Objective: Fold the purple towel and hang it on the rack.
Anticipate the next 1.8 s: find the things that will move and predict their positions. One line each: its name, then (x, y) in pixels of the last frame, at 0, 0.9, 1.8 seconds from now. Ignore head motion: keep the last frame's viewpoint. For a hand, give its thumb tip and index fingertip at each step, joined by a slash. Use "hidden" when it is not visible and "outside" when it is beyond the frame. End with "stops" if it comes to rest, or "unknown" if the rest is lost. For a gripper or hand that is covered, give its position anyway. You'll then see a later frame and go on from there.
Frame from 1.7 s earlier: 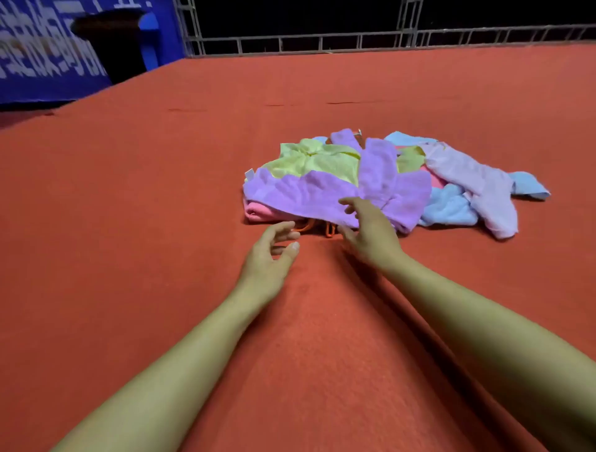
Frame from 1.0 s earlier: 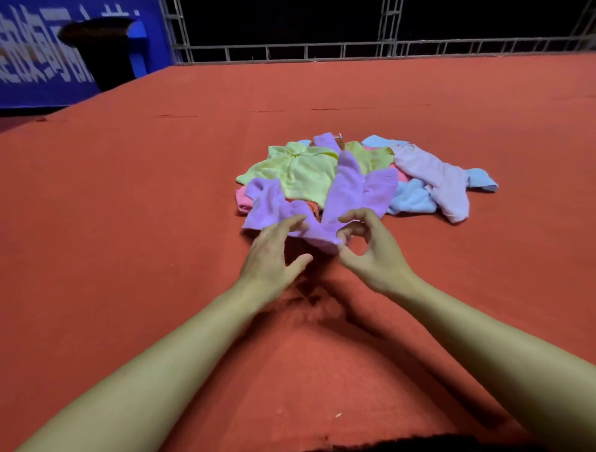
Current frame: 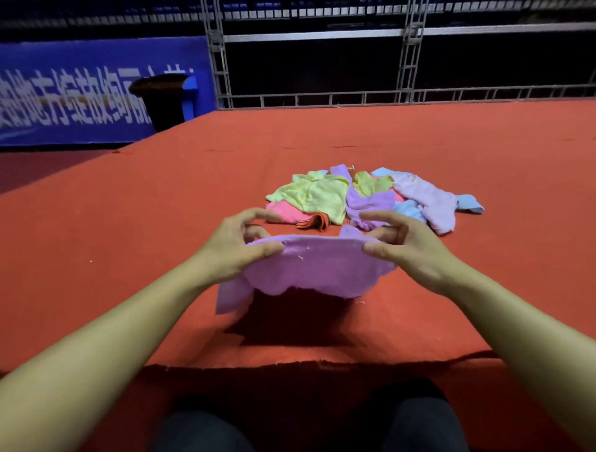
purple towel: (310, 265) (310, 299) (305, 299)
left hand: (284, 249)/(282, 222) (270, 247)/(265, 227) (226, 237)/(226, 225)
right hand: (364, 250)/(358, 218) (337, 238)/(338, 222) (331, 241)/(335, 227)

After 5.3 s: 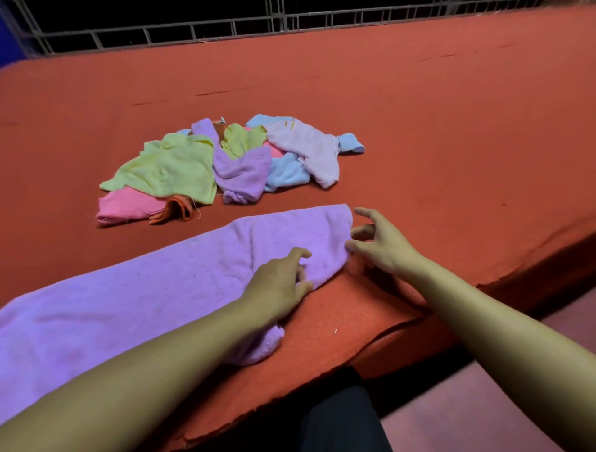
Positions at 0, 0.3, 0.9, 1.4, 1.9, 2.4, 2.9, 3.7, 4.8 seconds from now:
purple towel: (163, 294) (160, 288) (198, 273) (249, 315) (240, 315) (238, 315) (236, 306) (249, 299) (237, 272)
left hand: (313, 284)/(311, 256) (301, 240)/(303, 221) (318, 236)/(318, 228) (309, 242)/(307, 222) (300, 232)/(309, 208) (296, 234)/(303, 207) (299, 226)/(289, 201) (314, 218)/(314, 199) (422, 247)/(419, 229)
right hand: (347, 245)/(353, 211) (337, 231)/(346, 200) (387, 247)/(393, 223) (339, 238)/(334, 212) (337, 246)/(329, 210) (334, 244)/(328, 208) (367, 198)/(371, 169) (371, 217)/(375, 189) (439, 240)/(442, 211)

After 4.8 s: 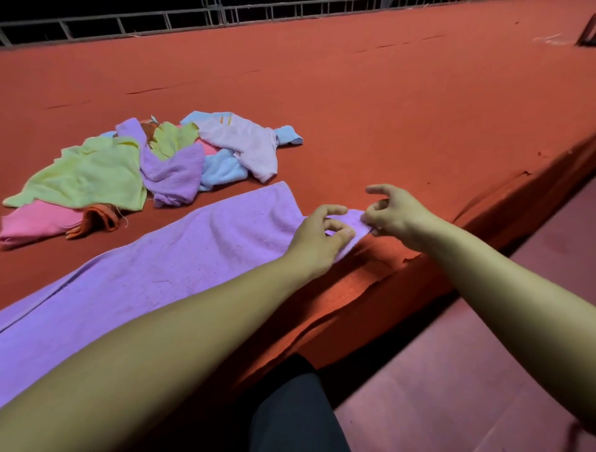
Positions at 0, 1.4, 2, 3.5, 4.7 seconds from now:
purple towel: (158, 280) (146, 318) (173, 341) (87, 355) (90, 376)
left hand: (348, 231)/(345, 213) outside/(26, 427) outside outside outside
right hand: (367, 222)/(369, 194) (202, 367)/(169, 337) (48, 337)/(24, 314) outside outside

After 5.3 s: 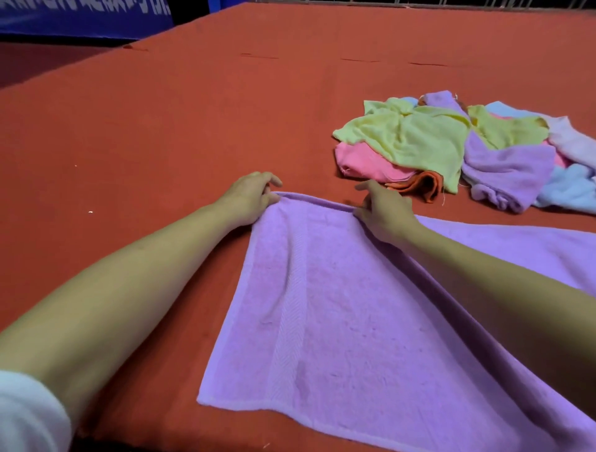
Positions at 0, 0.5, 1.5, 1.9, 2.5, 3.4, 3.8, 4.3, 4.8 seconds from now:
purple towel: (410, 326) (425, 317) (546, 383) (568, 412) (508, 409) (469, 366) (566, 390) (576, 347) (578, 405)
left hand: (275, 194)/(278, 186) (264, 185)/(269, 180) (206, 384)/(220, 359) (215, 397)/(223, 385) (356, 362)/(367, 361) outside outside outside outside
right hand: (358, 206)/(357, 186) (370, 203)/(372, 174) (413, 393)/(407, 343) (419, 430)/(411, 375) (511, 397)/(516, 345) outside outside outside outside

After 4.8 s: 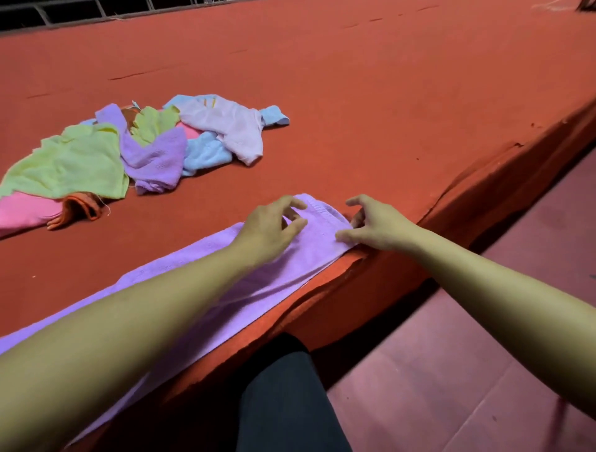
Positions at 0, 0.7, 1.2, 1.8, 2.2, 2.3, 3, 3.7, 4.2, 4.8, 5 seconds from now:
purple towel: (210, 312) (216, 290) (222, 281) (251, 273) (196, 307) (196, 307) (157, 312) (146, 333) (174, 298) (106, 362) (110, 362)
left hand: (302, 220)/(305, 208) (310, 201)/(324, 179) (315, 182)/(319, 174) (324, 183)/(318, 166) (270, 221)/(270, 200) (242, 244)/(242, 222) (105, 378)/(109, 355) (104, 429)/(112, 391) outside outside outside
right hand: (338, 235)/(345, 204) (348, 234)/(351, 198) (351, 227)/(350, 195) (361, 217)/(371, 185) (323, 220)/(327, 191) (284, 239)/(285, 208) (201, 313)/(181, 297) (190, 326)/(165, 306) (5, 359)/outside outside outside

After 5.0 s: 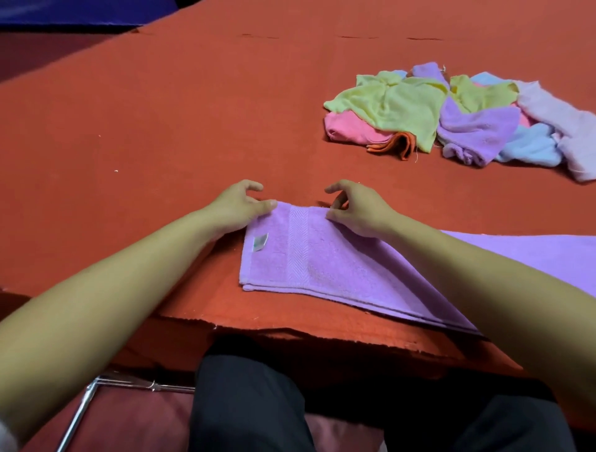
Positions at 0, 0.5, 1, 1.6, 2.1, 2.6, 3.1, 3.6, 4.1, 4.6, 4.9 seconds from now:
purple towel: (405, 284) (372, 283) (374, 276) (350, 281) (428, 291) (425, 276) (434, 279) (431, 271) (545, 312) (538, 303) (551, 312)
left hand: (276, 205)/(263, 192) (246, 254)/(218, 221) (254, 260)/(224, 221) (201, 266)/(184, 243) (283, 235)/(286, 212) (503, 330)/(521, 316) (507, 312)/(523, 302) (553, 312)/(564, 304) outside outside outside
right hand: (329, 213)/(327, 192) (250, 208)/(249, 185) (253, 188)/(249, 162) (229, 204)/(226, 177) (313, 204)/(313, 177) (588, 337)/(577, 305) outside/(583, 298) outside outside outside outside

